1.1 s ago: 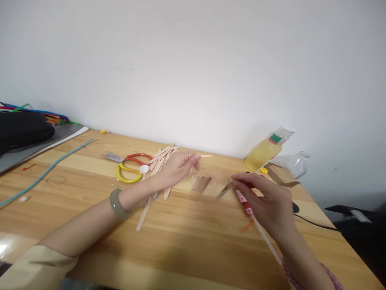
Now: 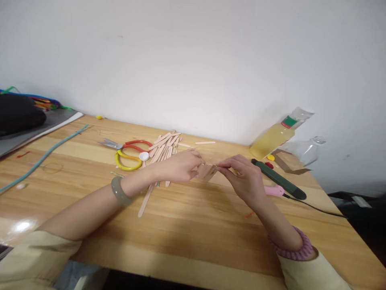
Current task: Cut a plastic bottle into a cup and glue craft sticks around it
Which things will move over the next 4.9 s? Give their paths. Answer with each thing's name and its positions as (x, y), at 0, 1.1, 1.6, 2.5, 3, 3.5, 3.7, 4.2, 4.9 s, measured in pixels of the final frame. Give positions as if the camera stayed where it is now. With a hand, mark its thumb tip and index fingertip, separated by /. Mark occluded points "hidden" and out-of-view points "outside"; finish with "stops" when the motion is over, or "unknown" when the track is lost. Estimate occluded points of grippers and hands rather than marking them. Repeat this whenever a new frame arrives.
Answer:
clear plastic cup with craft sticks glued on: (206, 170) (207, 169) (208, 169) (210, 169) (208, 170) (210, 170) (208, 170) (207, 169) (206, 142)
left hand: (195, 171)/(199, 173) (201, 172)/(198, 172) (200, 173)/(200, 171) (207, 176)/(211, 167) (209, 170)/(207, 172) (208, 174)/(210, 168) (199, 172)/(207, 163) (199, 174)/(196, 171) (207, 160)/(206, 152)
right hand: (219, 166)/(218, 169) (212, 173)/(214, 175) (212, 176)/(212, 170) (215, 176)/(211, 165) (216, 172)/(218, 175) (216, 175)/(213, 170) (215, 178)/(213, 171) (211, 176)/(211, 176) (235, 159)/(251, 130)

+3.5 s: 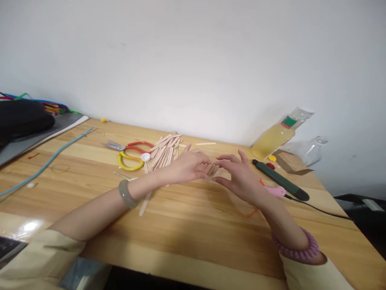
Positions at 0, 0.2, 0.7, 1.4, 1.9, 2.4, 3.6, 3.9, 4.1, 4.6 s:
clear plastic cup with craft sticks glued on: (209, 170) (208, 171) (206, 170) (205, 143) (215, 152) (214, 153) (208, 171) stops
left hand: (207, 174)/(210, 168) (199, 172)/(206, 163) (199, 174)/(196, 172) (205, 160)/(204, 152) (215, 170)/(219, 153) (210, 170)/(216, 157) (201, 178)/(195, 178) (202, 176)/(196, 178) (204, 177)/(197, 177) (201, 178)/(195, 174)
right hand: (215, 175)/(213, 170) (215, 179)/(212, 172) (210, 177)/(210, 176) (233, 158)/(249, 130) (232, 160)/(236, 140) (225, 164)/(235, 139) (219, 172)/(217, 175) (216, 172)/(219, 175) (217, 170)/(220, 172) (246, 154)/(242, 150)

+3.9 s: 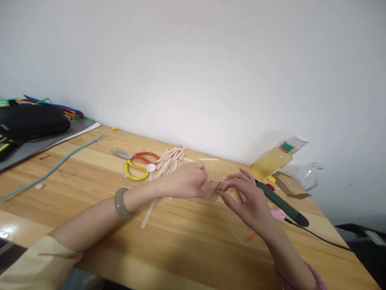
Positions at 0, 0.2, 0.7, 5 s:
clear plastic cup with craft sticks glued on: (213, 188) (214, 188) (212, 186) (204, 179)
pink hot glue gun: (277, 214) (277, 214) (277, 214) (248, 203)
left hand: (206, 192)/(199, 193) (208, 193)/(200, 193) (204, 194)/(198, 190) (194, 179)/(201, 177)
right hand: (220, 190)/(223, 192) (221, 188)/(224, 190) (248, 175)/(244, 170) (259, 208)/(252, 202)

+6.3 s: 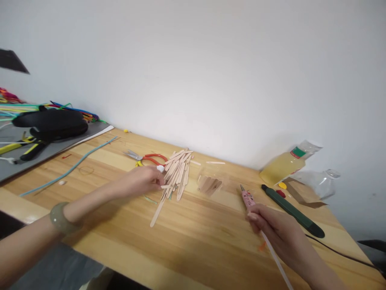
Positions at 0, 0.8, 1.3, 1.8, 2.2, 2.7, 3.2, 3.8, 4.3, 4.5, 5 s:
wooden craft stick: (165, 187) (177, 187) (220, 193) (219, 191) stops
left hand: (161, 185)/(161, 188) (183, 191)/(179, 184) (201, 179)/(215, 171) (205, 182)/(216, 174) (206, 181)/(216, 175) (206, 180)/(216, 176) stops
right hand: (248, 211)/(252, 228) (177, 213)/(179, 213) (232, 188)/(227, 189) (229, 189)/(223, 184) (227, 187)/(222, 182) (226, 184)/(223, 186) (225, 183)/(224, 185) (224, 183)/(222, 184) (221, 185)/(221, 178) (220, 189)/(220, 184) (218, 189)/(222, 191)

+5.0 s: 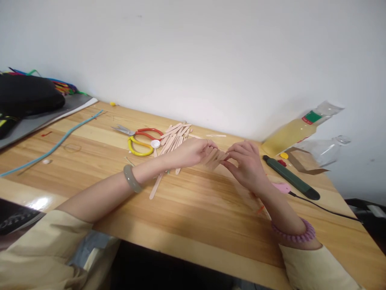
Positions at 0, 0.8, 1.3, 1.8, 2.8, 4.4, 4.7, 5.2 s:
clear plastic cup with craft sticks glued on: (214, 158) (216, 156) (215, 155) (215, 155) (224, 155) (218, 152) (216, 161) (216, 161)
pink hot glue gun: (281, 188) (281, 188) (281, 188) (265, 184) (336, 169) (288, 167) (282, 170) (279, 180)
left hand: (206, 152)/(218, 151) (208, 154)/(220, 151) (175, 123)/(170, 126) (199, 151)/(207, 155) (211, 149)/(212, 154) (206, 145)/(211, 149) (196, 144)/(213, 141) (174, 146)/(173, 148)
right hand: (221, 160)/(224, 163) (218, 164)/(218, 163) (312, 159)/(308, 180) (274, 189)/(258, 175) (277, 179)/(264, 162) (266, 177)/(263, 175) (265, 177)/(263, 174) (284, 173)/(278, 165)

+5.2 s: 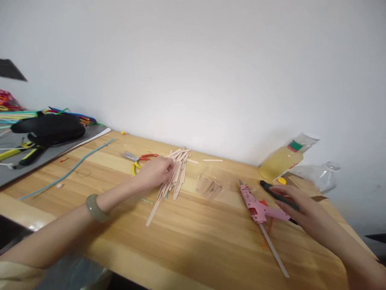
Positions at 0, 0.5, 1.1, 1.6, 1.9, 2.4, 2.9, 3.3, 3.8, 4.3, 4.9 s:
wooden craft stick: (153, 213) (153, 213) (150, 217) (198, 215) (238, 212) (218, 197) (214, 196) (217, 194) (218, 193) stops
left hand: (171, 171)/(171, 173) (151, 211)/(156, 213) (158, 211)/(154, 210) (197, 213)/(201, 212) (205, 170)/(215, 161) (207, 188)/(223, 185) (209, 189)/(217, 192) (212, 190)/(220, 189) (200, 186)/(200, 185) (201, 186)/(199, 184) (201, 188)/(199, 188)
right hand: (275, 199)/(270, 191) (249, 214)/(248, 215) (205, 236)/(201, 243) (207, 222)/(202, 215) (254, 199)/(244, 191) (229, 192)/(228, 194) (223, 190)/(222, 192) (220, 192)/(224, 186) (219, 195)/(221, 195) (219, 193)/(222, 194) (216, 193)/(218, 194)

